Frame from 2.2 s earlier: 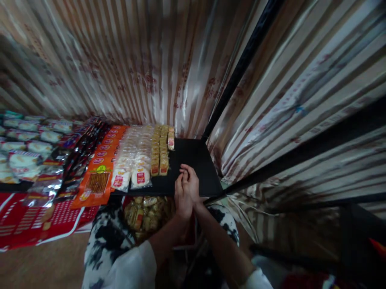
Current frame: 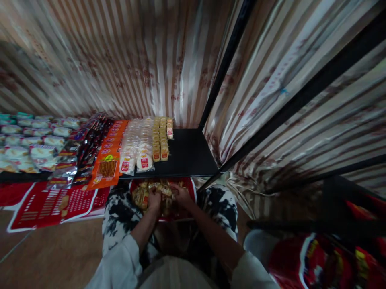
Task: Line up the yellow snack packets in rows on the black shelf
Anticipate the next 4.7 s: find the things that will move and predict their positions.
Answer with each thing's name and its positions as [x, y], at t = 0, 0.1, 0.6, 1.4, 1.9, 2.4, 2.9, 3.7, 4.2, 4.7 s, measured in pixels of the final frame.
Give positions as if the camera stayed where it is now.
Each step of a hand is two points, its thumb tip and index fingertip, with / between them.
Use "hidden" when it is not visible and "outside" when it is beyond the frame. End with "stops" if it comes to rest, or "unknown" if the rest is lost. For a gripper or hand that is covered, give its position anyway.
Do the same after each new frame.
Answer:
yellow snack packet: [165, 189] [165, 189] [174, 184] [178, 163] [176, 138] [171, 134] stops
left hand: [159, 191]/[157, 187] [159, 190]/[157, 185] [165, 185]/[169, 189] [177, 162]/[178, 156] [180, 147]/[177, 143] [176, 142]/[173, 138] [176, 141]/[175, 137] [178, 138]/[175, 134] unknown
right hand: [175, 193]/[168, 185] [175, 196]/[168, 185] [179, 185]/[175, 178] [182, 168]/[180, 160] [177, 142]/[176, 139] [174, 140]/[172, 136] [176, 141]/[173, 134] [174, 136]/[173, 132] [174, 117]/[173, 116] [174, 116]/[171, 116]

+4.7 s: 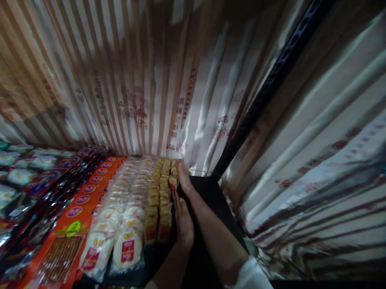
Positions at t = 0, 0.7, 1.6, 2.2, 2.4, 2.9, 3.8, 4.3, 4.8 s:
left hand: [180, 200]/[174, 192] [180, 203]/[178, 194] [188, 232]/[189, 217] outside outside [117, 287]/[118, 280] outside outside outside
right hand: [180, 163]/[175, 160] [185, 176]/[180, 172] [191, 206]/[188, 199] outside outside/[130, 288] unknown

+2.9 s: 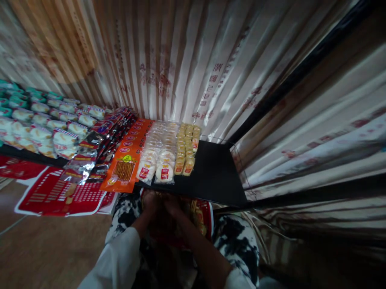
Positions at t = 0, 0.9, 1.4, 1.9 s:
yellow snack packet: hidden [182, 215] [190, 210] [196, 199]
left hand: [155, 196]/[154, 194] [177, 228]/[179, 208] [184, 216]/[183, 209] [195, 198]/[191, 199]

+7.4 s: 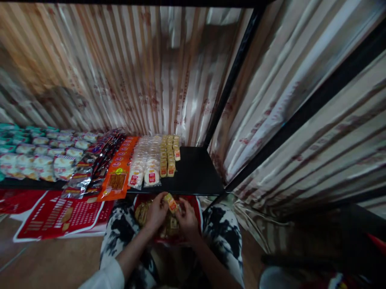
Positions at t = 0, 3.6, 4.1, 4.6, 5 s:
yellow snack packet: [171, 202] [178, 156] stops
right hand: [177, 209]/[177, 199] [155, 212]/[151, 206] [143, 209]/[141, 205] unknown

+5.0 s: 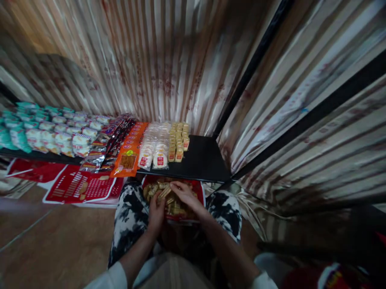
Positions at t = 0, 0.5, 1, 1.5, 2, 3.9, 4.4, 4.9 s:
yellow snack packet: [165, 192] [176, 186] [182, 178] [193, 154] [188, 147] stops
left hand: [164, 197]/[162, 192] [173, 188]/[171, 190] [180, 180]/[181, 177] [193, 161]/[192, 154] [194, 156]/[190, 150] [159, 197]/[160, 192] [161, 208]/[163, 200] [163, 193]/[164, 191]
right hand: [171, 186]/[169, 186] [182, 183]/[182, 185] [187, 182]/[185, 172] [195, 156]/[194, 155] [189, 148]/[189, 148] [167, 192]/[164, 189] [171, 203]/[167, 199] [175, 191]/[175, 189]

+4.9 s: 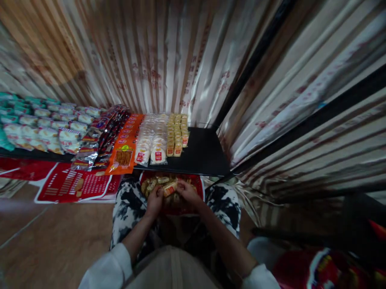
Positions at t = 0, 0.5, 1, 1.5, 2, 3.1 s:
yellow snack packet: [169, 189] [177, 184] [189, 168] [190, 144] [187, 144] [185, 145]
left hand: [162, 189]/[163, 186] [173, 184]/[171, 176] [187, 166]/[186, 157] [189, 163]/[190, 154] [186, 162]/[186, 153] [184, 161]/[186, 154]
right hand: [174, 187]/[174, 185] [182, 186]/[182, 184] [192, 169]/[191, 164] [192, 146]/[193, 143] [190, 144]/[190, 142] [188, 146]/[188, 146]

